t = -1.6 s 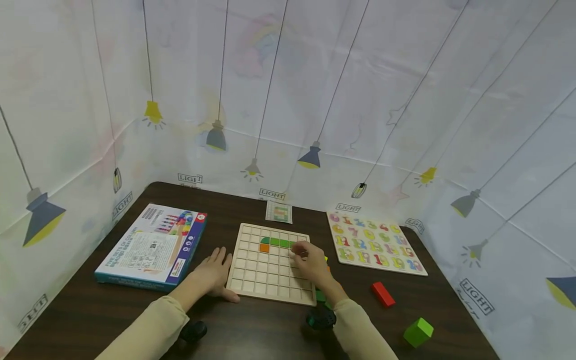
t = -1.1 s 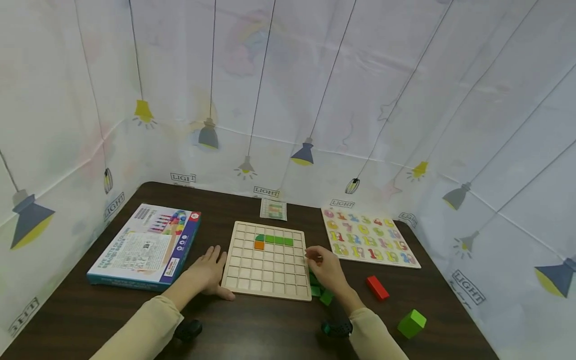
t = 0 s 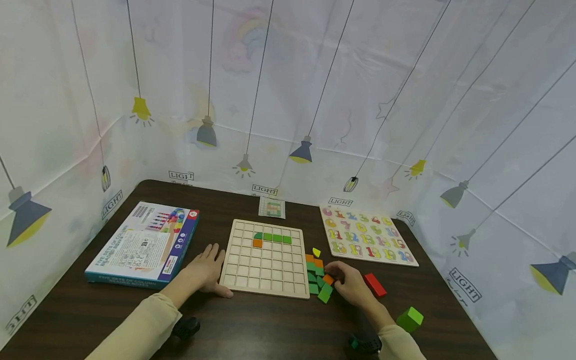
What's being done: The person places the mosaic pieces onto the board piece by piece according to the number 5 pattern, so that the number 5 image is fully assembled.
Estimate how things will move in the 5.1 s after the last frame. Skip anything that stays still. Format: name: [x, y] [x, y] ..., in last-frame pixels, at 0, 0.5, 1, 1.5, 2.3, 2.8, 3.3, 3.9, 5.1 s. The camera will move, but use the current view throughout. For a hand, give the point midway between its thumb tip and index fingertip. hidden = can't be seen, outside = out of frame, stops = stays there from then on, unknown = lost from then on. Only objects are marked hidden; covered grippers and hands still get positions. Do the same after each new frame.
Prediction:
orange square mosaic tile: [328, 280] [327, 279] [323, 274] [304, 264] [274, 256] [264, 253] [258, 252] stops
right hand: [339, 272] [338, 273] [334, 269] [316, 259] [286, 251] [276, 247] [271, 246] [270, 246] [324, 248]

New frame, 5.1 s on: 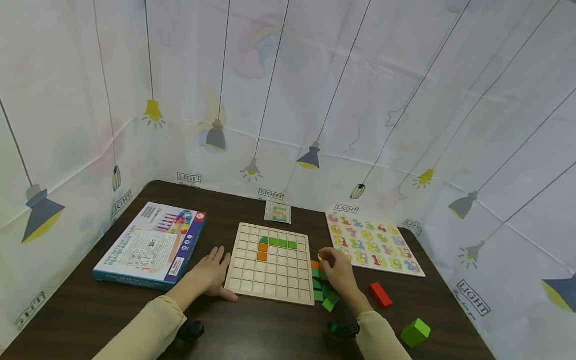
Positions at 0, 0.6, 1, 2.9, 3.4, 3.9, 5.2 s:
orange square mosaic tile: [322, 266] [322, 266] [324, 267] [327, 264] [307, 256] [291, 253] [271, 256]
right hand: [329, 254] [337, 262] [337, 262] [335, 260] [316, 251] [300, 249] [282, 252]

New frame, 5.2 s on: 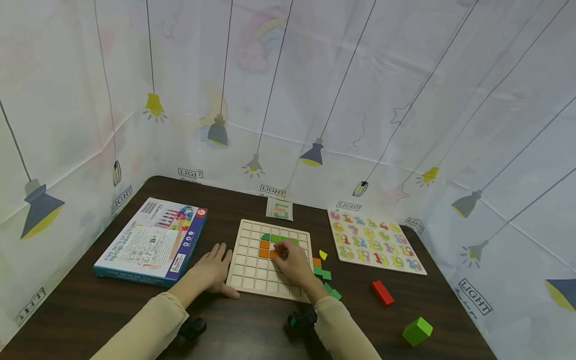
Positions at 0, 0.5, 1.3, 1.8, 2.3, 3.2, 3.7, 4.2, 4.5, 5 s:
orange square mosaic tile: [317, 262] [317, 262] [317, 262] [317, 261] [317, 259] [323, 261] [313, 257] [300, 257] [294, 256] [285, 256]
right hand: [284, 249] [299, 249] [320, 254] [327, 257] [328, 257] [332, 256] [323, 251] [309, 251] [303, 250] [295, 249]

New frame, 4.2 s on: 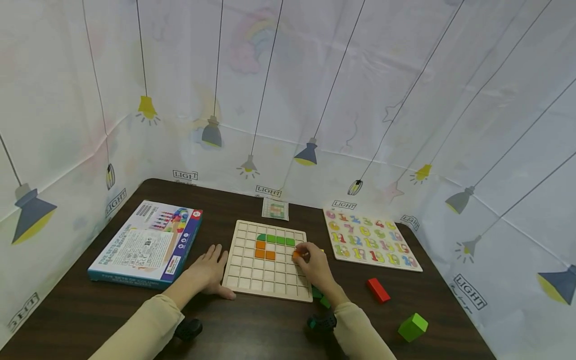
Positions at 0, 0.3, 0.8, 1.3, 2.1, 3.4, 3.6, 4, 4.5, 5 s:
orange square mosaic tile: [296, 256] [290, 256] [281, 256] stops
right hand: [305, 250] [298, 249] [291, 249] [290, 249] [315, 246] [326, 247] [327, 247] [327, 248] [328, 249] [323, 247]

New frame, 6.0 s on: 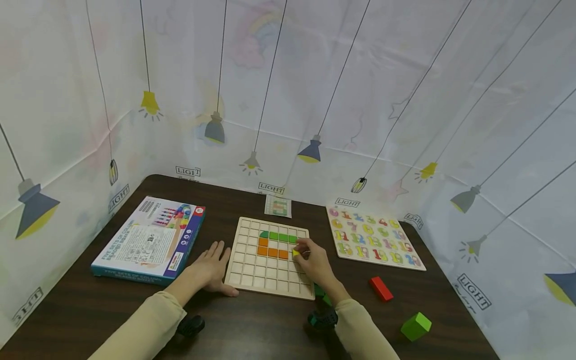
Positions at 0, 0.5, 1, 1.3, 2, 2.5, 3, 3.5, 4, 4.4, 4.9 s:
green square mosaic tile: hidden hidden hidden hidden [324, 271] [324, 271] [325, 271] [325, 270] [319, 265] [305, 263] [294, 264]
right hand: [304, 246] [302, 247] [302, 246] [310, 245] [330, 250] [336, 259] [334, 264] [334, 264] [329, 259] [315, 257] [304, 258]

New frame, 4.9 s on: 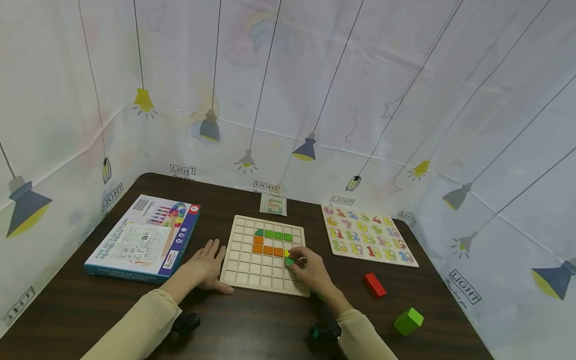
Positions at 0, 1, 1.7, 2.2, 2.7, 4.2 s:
green square mosaic tile: [311, 264] [311, 264] [311, 264] [311, 263] [312, 263] [290, 270]
right hand: [299, 256] [311, 250] [325, 254] [322, 257] [322, 257] [301, 265]

